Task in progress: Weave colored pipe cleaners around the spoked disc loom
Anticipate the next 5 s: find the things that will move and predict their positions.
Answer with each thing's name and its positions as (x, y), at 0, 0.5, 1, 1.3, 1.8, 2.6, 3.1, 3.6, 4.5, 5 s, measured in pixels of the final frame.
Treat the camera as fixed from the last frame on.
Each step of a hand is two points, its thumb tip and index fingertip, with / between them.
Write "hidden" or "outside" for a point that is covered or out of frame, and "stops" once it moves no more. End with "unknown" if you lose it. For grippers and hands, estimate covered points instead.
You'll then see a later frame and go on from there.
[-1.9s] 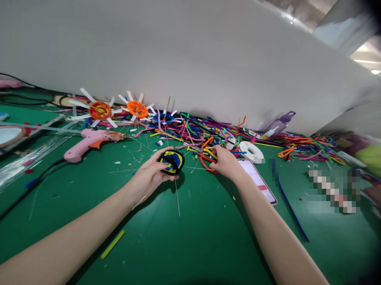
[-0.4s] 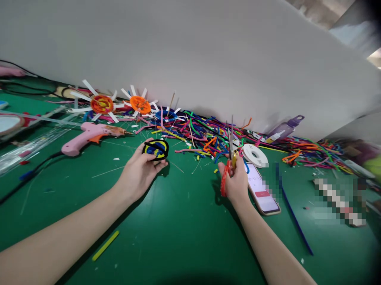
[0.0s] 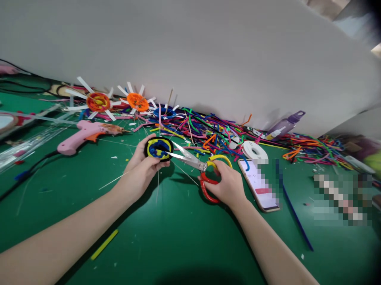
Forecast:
spoked disc loom with blue, yellow and black weaving: (159, 149) (166, 152) (171, 155) (172, 156) (173, 158) (169, 155) (160, 150) (151, 149) (156, 149) (149, 148)
scissors with red and yellow handles: (204, 167) (200, 169) (199, 169) (199, 170) (200, 173) (199, 174) (213, 168) (206, 156) stops
short black pipe cleaner piece: hidden hidden hidden hidden hidden (175, 173) (170, 188) (170, 188) (167, 188) (165, 165)
left hand: (163, 158)/(156, 135) (171, 164)/(163, 136) (174, 166)/(168, 141) (177, 168)/(171, 143) (177, 168)/(172, 144) (174, 163)/(173, 148) (168, 157)/(162, 142) (160, 152)/(153, 143) (165, 152)/(158, 142) (144, 143)/(146, 140)
right hand: (200, 177)/(209, 163) (200, 181)/(206, 165) (194, 182)/(204, 165) (195, 181)/(204, 164) (201, 182)/(207, 175) (205, 181)/(206, 181) (210, 174)/(217, 175) (213, 166)/(217, 157) (179, 204)/(168, 191) (171, 187)/(165, 172)

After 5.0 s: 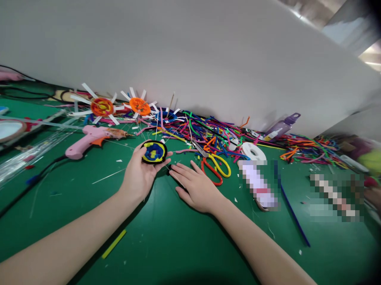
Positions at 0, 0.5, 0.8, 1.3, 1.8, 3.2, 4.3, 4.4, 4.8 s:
spoked disc loom with blue, yellow and black weaving: (154, 152) (150, 152) (150, 152) (153, 159) (166, 167) (176, 161) stops
short black pipe cleaner piece: (169, 168) hidden hidden hidden hidden (184, 147) stops
left hand: (150, 147)/(151, 144) (143, 145)/(146, 143) (144, 145)/(148, 142) (140, 142)/(154, 141) (169, 155)/(173, 152) (183, 163)/(178, 149) stops
right hand: (176, 189)/(169, 174) (171, 178)/(165, 165) (167, 168)/(165, 157) (177, 164)/(172, 156) (182, 182)/(179, 172) (185, 180)/(184, 187) (182, 181)/(184, 190) stops

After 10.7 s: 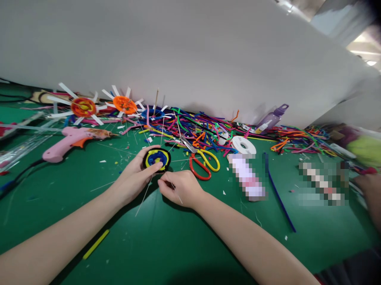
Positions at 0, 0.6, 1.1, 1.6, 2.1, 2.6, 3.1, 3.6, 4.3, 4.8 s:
left hand: (165, 161)/(160, 146) (165, 163)/(161, 146) (166, 164)/(161, 147) (164, 160)/(158, 143) (163, 159)/(157, 144) (159, 157)/(155, 143) (158, 157)/(154, 143) (159, 155)/(155, 143) (155, 155)/(153, 143) (155, 156)/(153, 144)
right hand: (160, 182)/(164, 188) (158, 186)/(164, 190) (158, 186)/(164, 191) (157, 184)/(162, 187) (157, 184)/(162, 187) (167, 177)/(171, 182) (207, 150)/(206, 145) (220, 133)/(213, 131) (219, 137)/(218, 136) (220, 138)/(219, 140)

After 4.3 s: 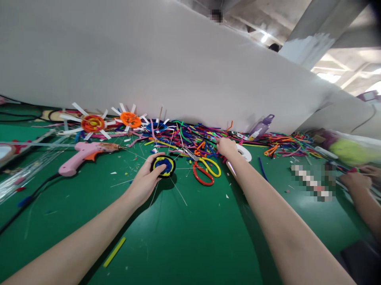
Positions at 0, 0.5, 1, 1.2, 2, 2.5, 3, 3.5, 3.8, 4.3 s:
long black pipe cleaner: hidden hidden (202, 136) (201, 142) (206, 148) (209, 149) (193, 158) (176, 165) (172, 168) (168, 172)
left hand: (168, 163)/(165, 153) (168, 163)/(165, 153) (168, 164)/(164, 154) (168, 164)/(164, 154) (172, 165)/(168, 155) (172, 166)/(168, 156) (166, 162)/(164, 159) (160, 161)/(167, 158) stops
right hand: (218, 145)/(217, 145) (220, 145)/(219, 147) (210, 141)/(209, 142) (207, 147)/(206, 148) (206, 150)/(202, 152) (214, 147)/(208, 152) (194, 159)/(191, 169) (174, 181)/(179, 189) (169, 195)/(175, 198) (168, 197)/(173, 200)

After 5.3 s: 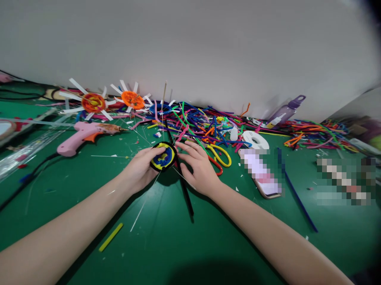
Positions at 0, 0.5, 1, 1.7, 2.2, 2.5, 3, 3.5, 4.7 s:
spoked disc loom with blue, yellow and black weaving: (163, 157) (161, 156) (160, 155) (169, 167) (168, 165) (168, 165) (161, 160) (149, 153) (151, 154)
long black pipe cleaner: (179, 166) (175, 168) (170, 167) (178, 183) (177, 167) (178, 166) (174, 154) (160, 148) (156, 163)
wavy pink pipe cleaner: (180, 137) (180, 137) (183, 141) (187, 140) (187, 148) (189, 149) (192, 150) (198, 156) (190, 153)
left hand: (166, 149)/(169, 147) (164, 149)/(168, 146) (163, 147)/(168, 146) (178, 160)/(178, 157) (177, 157)/(177, 158) (177, 158)/(177, 159) (168, 152)/(172, 154) (155, 144)/(161, 145) (156, 144)/(160, 146)
right hand: (183, 164)/(174, 159) (187, 161)/(179, 155) (182, 165)/(173, 151) (182, 164)/(174, 148) (188, 159)/(187, 139) (190, 156)/(192, 138) (194, 153)/(200, 133) (201, 149)/(216, 129) (196, 151)/(209, 127)

